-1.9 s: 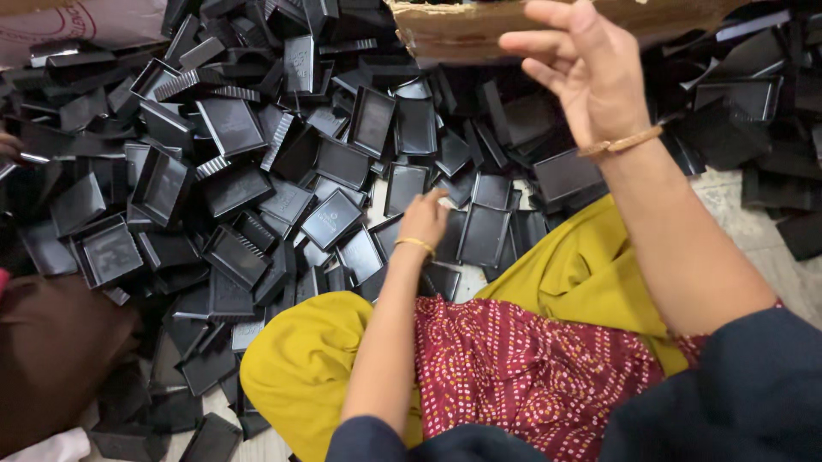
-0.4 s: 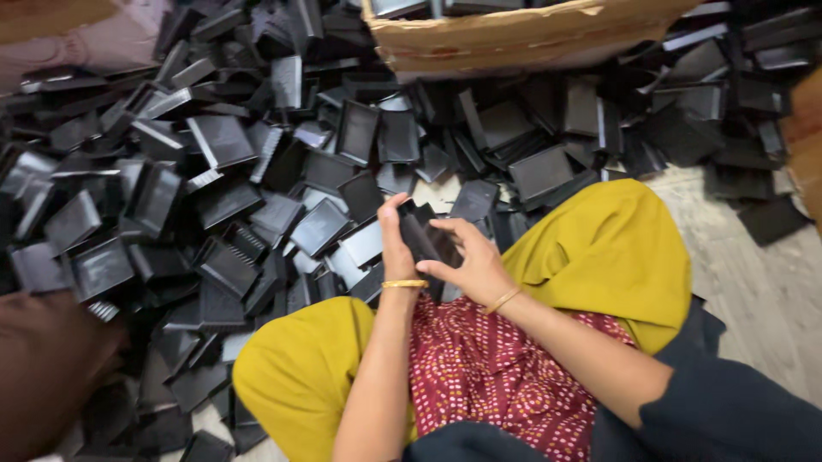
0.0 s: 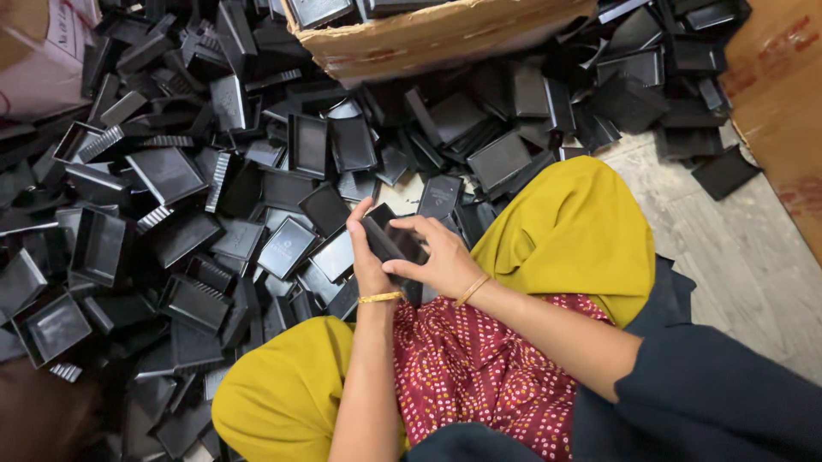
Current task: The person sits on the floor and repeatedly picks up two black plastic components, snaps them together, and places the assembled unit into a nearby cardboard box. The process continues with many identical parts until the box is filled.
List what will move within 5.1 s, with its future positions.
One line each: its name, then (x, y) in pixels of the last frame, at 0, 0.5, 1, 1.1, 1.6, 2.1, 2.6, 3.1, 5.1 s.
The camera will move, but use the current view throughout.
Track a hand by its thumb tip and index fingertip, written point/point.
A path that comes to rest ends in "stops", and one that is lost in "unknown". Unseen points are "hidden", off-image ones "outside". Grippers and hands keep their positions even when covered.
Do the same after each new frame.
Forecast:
black plastic case half: (383, 235) (408, 251) (422, 59) (425, 19) hidden hidden hidden hidden hidden
black plastic case lid: (402, 240) (411, 239) (424, 55) (427, 17) hidden hidden hidden hidden hidden
black plastic case half: hidden hidden (411, 232) (411, 232) (385, 233) (427, 259) (397, 224) (413, 213) outside
black plastic case lid: hidden hidden (459, 238) (459, 238) (455, 208) (460, 204) (449, 190) (423, 207) outside
left hand: (348, 226)/(367, 205) (365, 212)/(368, 233) (405, 270)/(372, 249) (402, 256)/(382, 241) (418, 265)/(401, 224) (427, 256)/(420, 232) (385, 232)/(371, 186) (382, 206)/(396, 184) (368, 215)/(393, 203)
right hand: (393, 267)/(399, 224) (419, 253)/(417, 228) (461, 113)/(457, 108) (442, 198)/(449, 159) (468, 193)/(469, 183) (475, 214)/(464, 181) (453, 223)/(460, 178) (420, 248)/(429, 189) (450, 0)/outside

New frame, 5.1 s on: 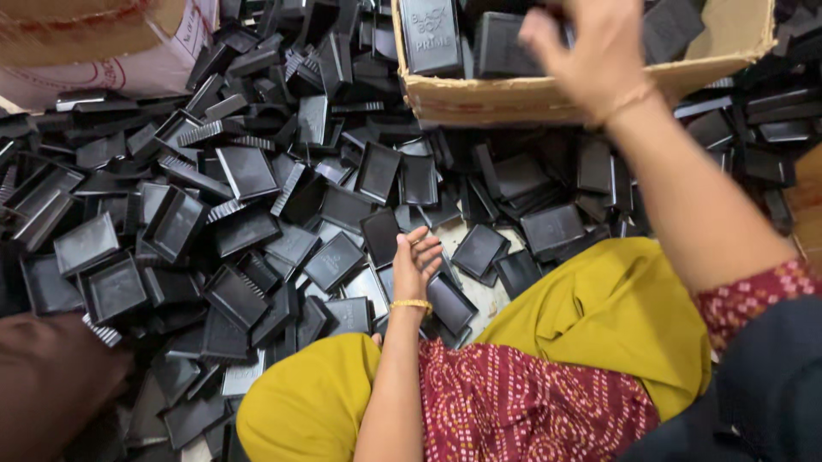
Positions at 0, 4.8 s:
white and brown cardboard box: (578, 64) outside
left hand: (399, 241)/(425, 235) outside

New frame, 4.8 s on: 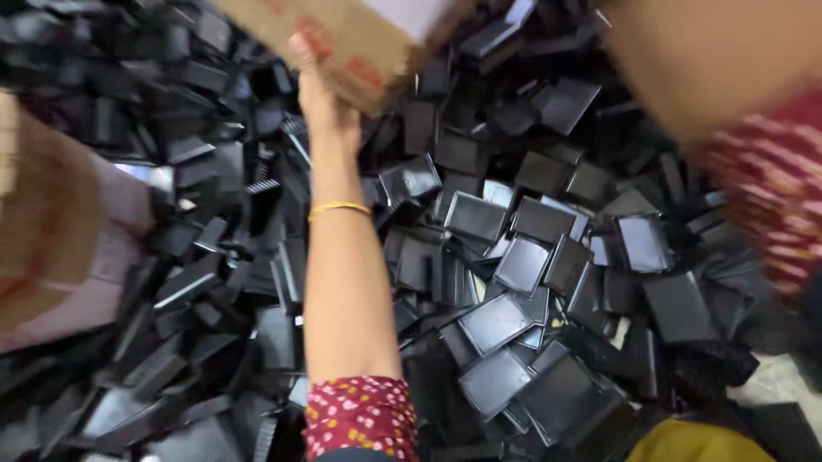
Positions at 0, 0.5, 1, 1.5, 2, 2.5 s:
white and brown cardboard box: (353, 32) (349, 130) (338, 196) (329, 135) (319, 84) (293, 144)
left hand: (296, 54)/(326, 37) (348, 147)/(362, 132) (437, 323)/(430, 301) (453, 267)/(420, 240) (287, 112)/(308, 112) (308, 165)/(329, 158)

